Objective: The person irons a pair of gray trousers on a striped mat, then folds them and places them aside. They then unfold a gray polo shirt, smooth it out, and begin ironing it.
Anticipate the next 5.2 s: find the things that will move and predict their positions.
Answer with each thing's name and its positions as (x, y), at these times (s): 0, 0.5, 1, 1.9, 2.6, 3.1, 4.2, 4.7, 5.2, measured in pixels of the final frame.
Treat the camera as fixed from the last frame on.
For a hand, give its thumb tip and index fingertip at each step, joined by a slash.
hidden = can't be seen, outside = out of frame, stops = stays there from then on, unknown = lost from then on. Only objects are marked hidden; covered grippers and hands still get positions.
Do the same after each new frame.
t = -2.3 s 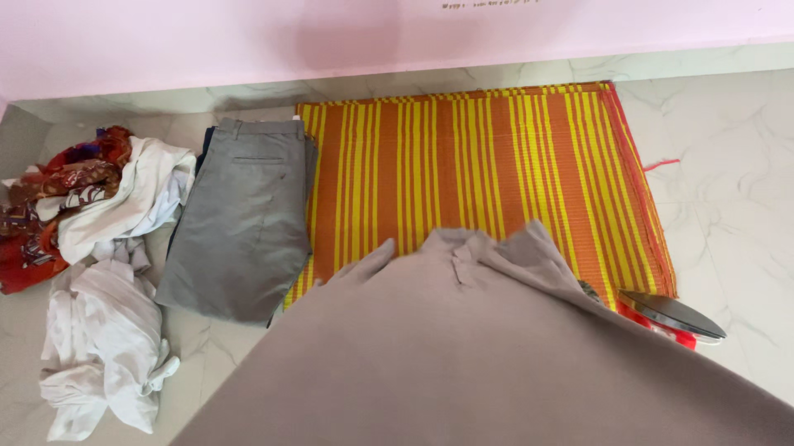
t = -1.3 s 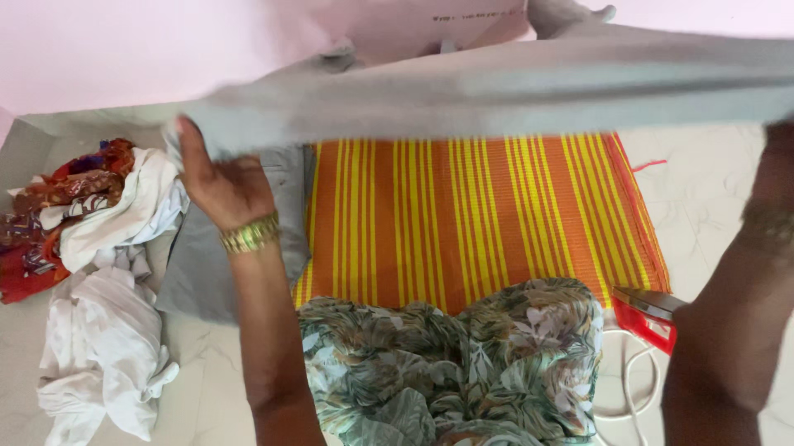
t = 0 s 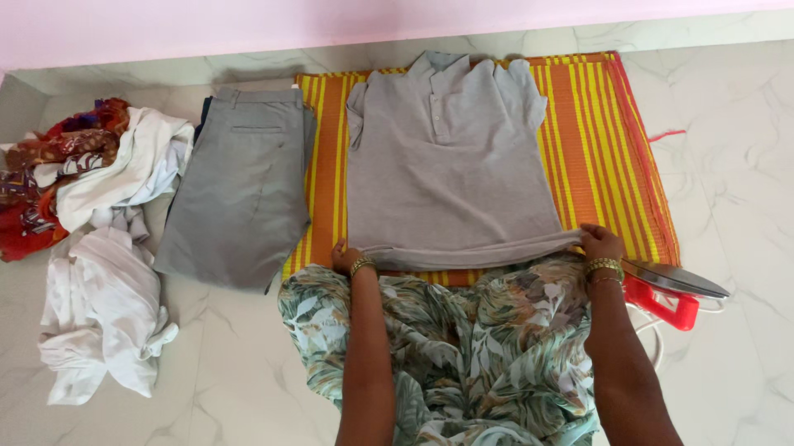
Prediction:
gray polo shirt: (449, 171) (450, 167) (448, 170) (444, 167) (435, 174) stops
left hand: (347, 247)/(340, 236) (372, 235)/(350, 240) (377, 255)/(371, 259) (361, 150)/(345, 144) (317, 131)/(297, 130) (329, 148)/(306, 141) (418, 158)/(403, 140) stops
right hand: (582, 225)/(582, 217) (542, 249)/(553, 227) (552, 244)/(555, 243) (458, 202)/(474, 181) (456, 209)/(471, 188) (456, 207)/(470, 186) (532, 152)/(532, 153) (577, 123)/(577, 132) (569, 119)/(580, 127)

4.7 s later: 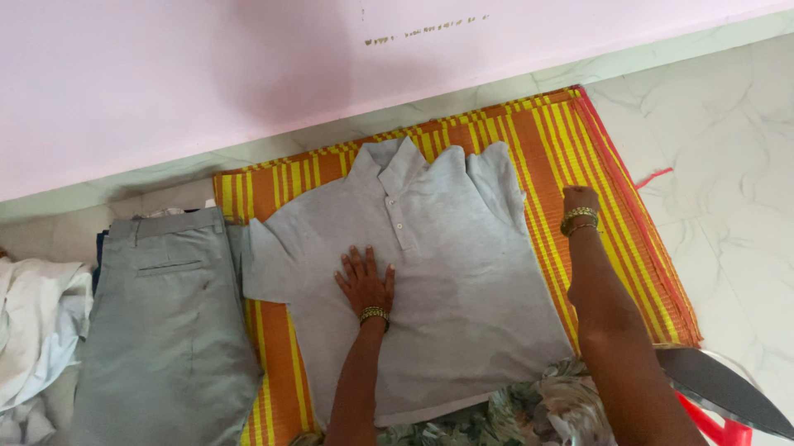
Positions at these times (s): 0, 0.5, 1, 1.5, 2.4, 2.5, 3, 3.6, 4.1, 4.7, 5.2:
gray polo shirt: (412, 282) (416, 281) (417, 282) (410, 279) (410, 279) (409, 285) (412, 272) (407, 252) (409, 254) (427, 282) (432, 303)
left hand: (390, 266)/(366, 246) (392, 266)/(367, 246) (393, 267)/(367, 245) (393, 267)/(369, 246) (359, 289)/(327, 266) (350, 300)/(314, 277) (345, 263)/(291, 234) (339, 232)/(282, 211) (348, 347)/(334, 314) (336, 392)/(336, 392) (353, 399)/(353, 399)
right hand: (557, 181)/(559, 189) (549, 178)/(562, 185) (482, 205)/(501, 177) (458, 194)/(469, 168) (468, 309)/(482, 277) (470, 299)/(482, 268) (468, 236)/(478, 208) (460, 199)/(467, 171) (526, 332)/(523, 294) (566, 339)/(564, 334) (598, 324)/(587, 316)

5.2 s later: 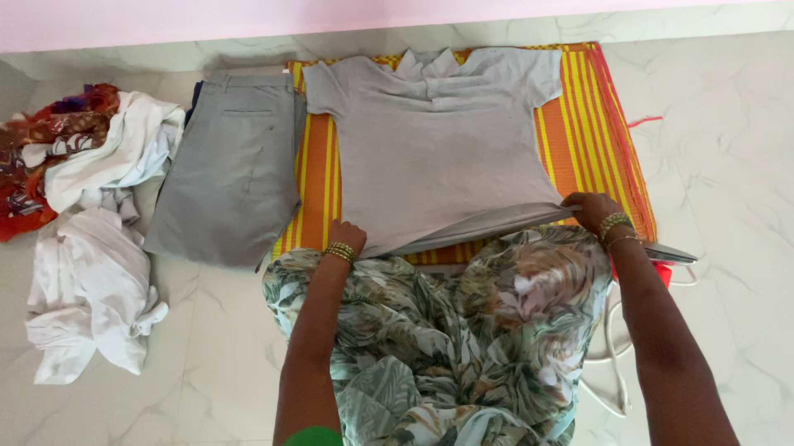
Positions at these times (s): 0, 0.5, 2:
red clothes iron: (664, 260) (664, 260) (576, 173)
left hand: (357, 239)/(357, 243) (375, 258)/(367, 259) (435, 277)/(425, 270)
right hand: (571, 212)/(565, 207) (554, 255)/(533, 252) (588, 191)/(590, 172)

